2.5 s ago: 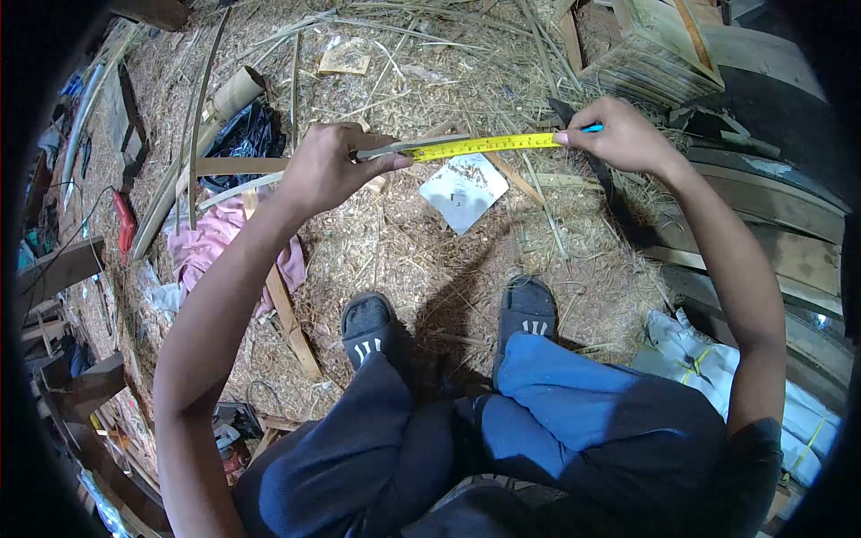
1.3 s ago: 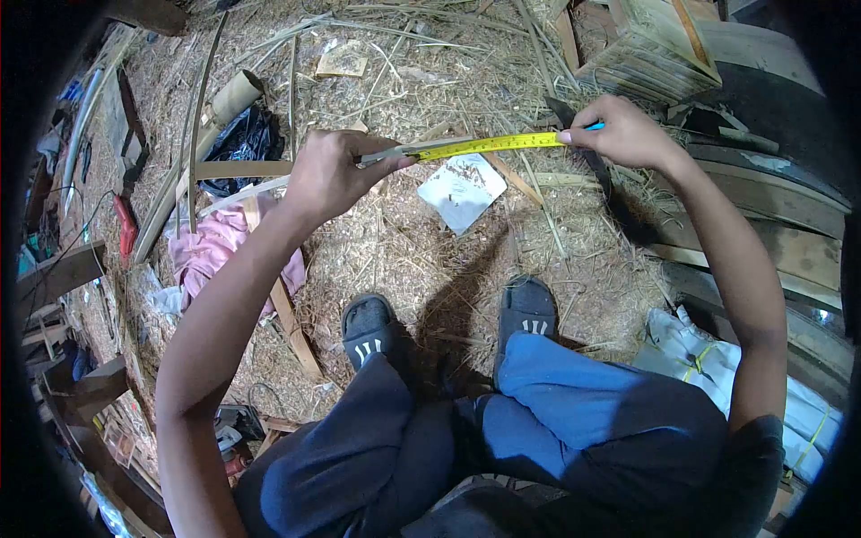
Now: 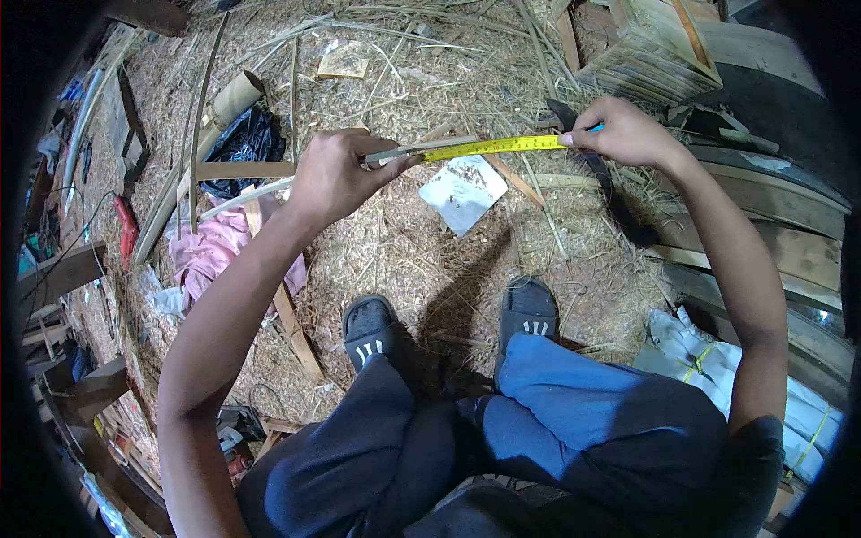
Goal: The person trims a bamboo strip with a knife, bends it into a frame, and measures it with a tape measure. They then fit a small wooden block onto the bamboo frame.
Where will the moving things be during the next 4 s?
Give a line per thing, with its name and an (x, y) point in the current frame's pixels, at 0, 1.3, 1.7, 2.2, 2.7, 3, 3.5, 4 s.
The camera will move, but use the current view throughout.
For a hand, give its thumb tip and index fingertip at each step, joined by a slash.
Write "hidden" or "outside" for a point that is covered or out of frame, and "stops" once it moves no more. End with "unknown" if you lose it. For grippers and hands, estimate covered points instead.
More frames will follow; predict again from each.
long thin bamboo strip: (390, 153) (416, 152) (422, 145) (420, 139) (409, 137) (404, 130) (427, 134) (287, 171)
blue tape measure with yellow blade: (592, 130) (537, 152) (509, 145) (528, 183) (531, 178) (533, 175) (541, 173) (548, 165)
left hand: (406, 161)/(390, 143) (448, 159)/(427, 145) (456, 148)/(431, 136) (458, 139)/(435, 128) (440, 134)/(425, 127) (440, 134)/(429, 127) (424, 139)/(430, 129) (427, 136)/(433, 128)
right hand: (568, 140)/(587, 141) (524, 159)/(546, 162) (519, 142)/(519, 135) (503, 133)/(506, 130) (463, 135)/(477, 133) (462, 123)/(470, 121) (458, 126)/(472, 121) (463, 114)/(482, 129)

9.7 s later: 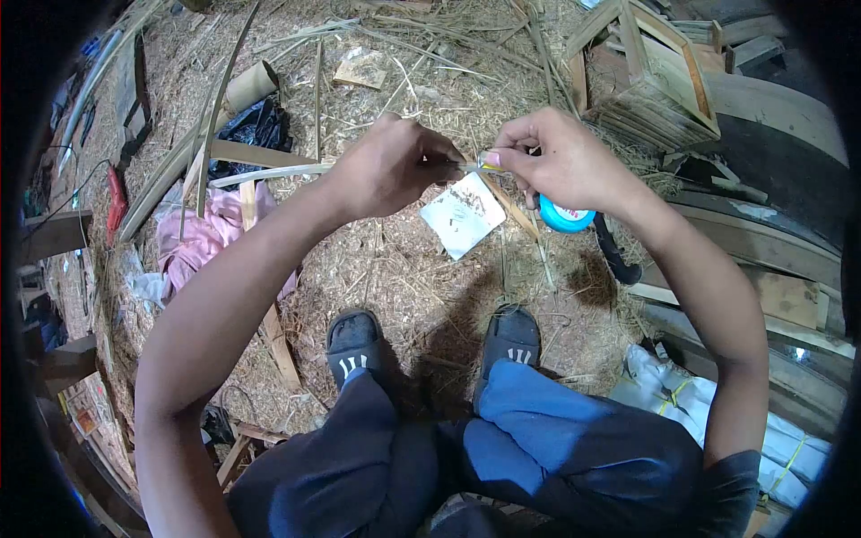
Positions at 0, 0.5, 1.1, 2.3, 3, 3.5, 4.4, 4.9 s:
left hand: (448, 169)/(454, 157) (449, 172)/(456, 158) (448, 172)/(459, 165) (443, 180)/(456, 175) (442, 178)/(451, 176) (439, 179)/(452, 179) (431, 178)/(447, 162) (427, 179)/(448, 169)

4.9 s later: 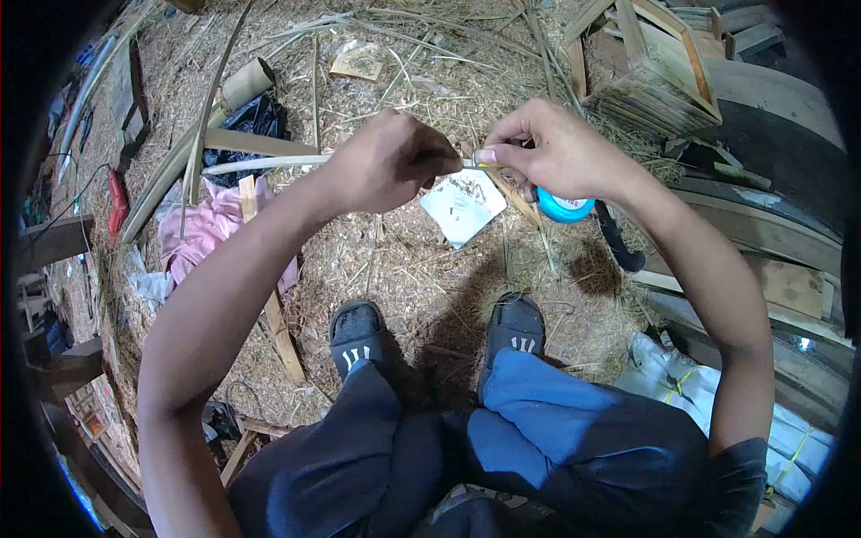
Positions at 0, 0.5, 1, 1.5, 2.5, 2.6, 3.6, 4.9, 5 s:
long thin bamboo strip: (316, 160) (299, 164) (390, 155) (375, 155) (337, 160) (335, 160) (374, 102) (423, 96) (412, 88)
blue tape measure with yellow blade: (565, 203) (571, 172) (540, 167) (512, 178) hidden hidden (513, 155) stops
small flat pale wooden block: hidden hidden (370, 135) (370, 135) (333, 162) (332, 162) (499, 103) (579, 67) (596, 69)
left hand: (423, 167)/(444, 157) (429, 149)/(434, 144) (383, 164)/(378, 158) (368, 164)/(366, 158) (332, 165)/(329, 170) (329, 165)/(327, 169) (370, 111)/(372, 110) (410, 99)/(404, 102) (391, 95)/(376, 101)
right hand: (479, 147)/(490, 156) (494, 110)/(500, 129) (508, 117)/(509, 127) (492, 145)/(495, 144) (377, 145)/(360, 130) (380, 145)/(364, 131) (526, 132)/(516, 123) (515, 68)/(511, 77) (534, 62)/(530, 71)

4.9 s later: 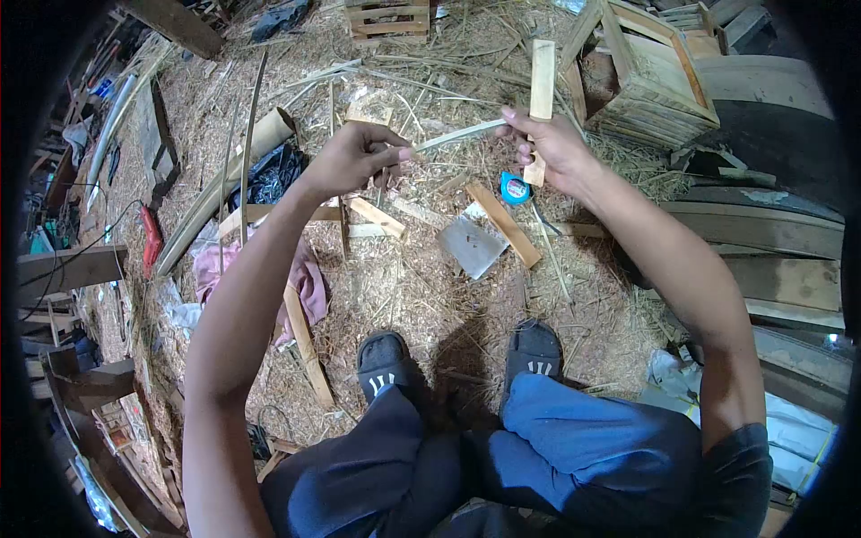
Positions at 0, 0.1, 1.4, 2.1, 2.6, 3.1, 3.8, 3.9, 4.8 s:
long thin bamboo strip: (424, 145) (413, 138) (381, 107) (381, 107) (380, 110) (382, 115) (381, 116) (378, 117) (291, 198)
small flat pale wooden block: (540, 112) (558, 109) (515, 168) (509, 164) (506, 164) (508, 173) (509, 173) (500, 172) (374, 177)
left hand: (412, 150)/(408, 152) (395, 148)/(384, 152) (358, 116)/(345, 118) (359, 116)/(346, 116) (361, 117)/(349, 116) (360, 123)/(350, 121) (361, 121)/(358, 112) (357, 121)/(351, 116) (275, 207)/(275, 211)
right hand: (503, 109)/(502, 117) (520, 101)/(519, 109) (501, 155)/(491, 157) (492, 156)/(482, 155) (490, 158)/(480, 155) (490, 166)/(481, 165) (491, 166)/(482, 163) (487, 168)/(478, 165) (392, 186)/(387, 174)

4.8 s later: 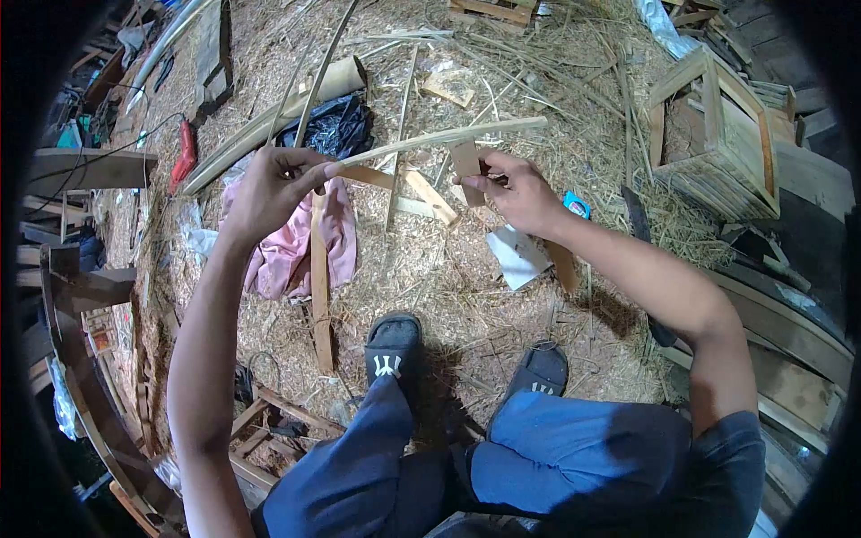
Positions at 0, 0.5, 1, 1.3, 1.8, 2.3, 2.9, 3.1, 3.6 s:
long thin bamboo strip: (357, 159) (364, 171) (367, 169) (370, 166) (371, 162) (374, 162) (377, 175) (380, 185) (390, 189)
small flat pale wooden block: (468, 172) (469, 173) (471, 188) (475, 194) (479, 190) (478, 184) (472, 176) (472, 182) (478, 188)
left hand: (337, 165)/(334, 167) (349, 178)/(350, 174) (348, 175)/(344, 194) (351, 170)/(348, 188) (352, 168)/(349, 166) (355, 171)/(353, 164) (364, 186)/(355, 195) (366, 194)/(352, 204) (372, 197)/(360, 207)
right hand: (466, 177)/(462, 162) (470, 177)/(466, 160) (469, 192)/(470, 183) (472, 195)/(479, 192) (474, 189)/(480, 189) (474, 188)/(473, 168) (483, 182)/(476, 169) (481, 192)/(474, 175) (477, 195)/(478, 180)

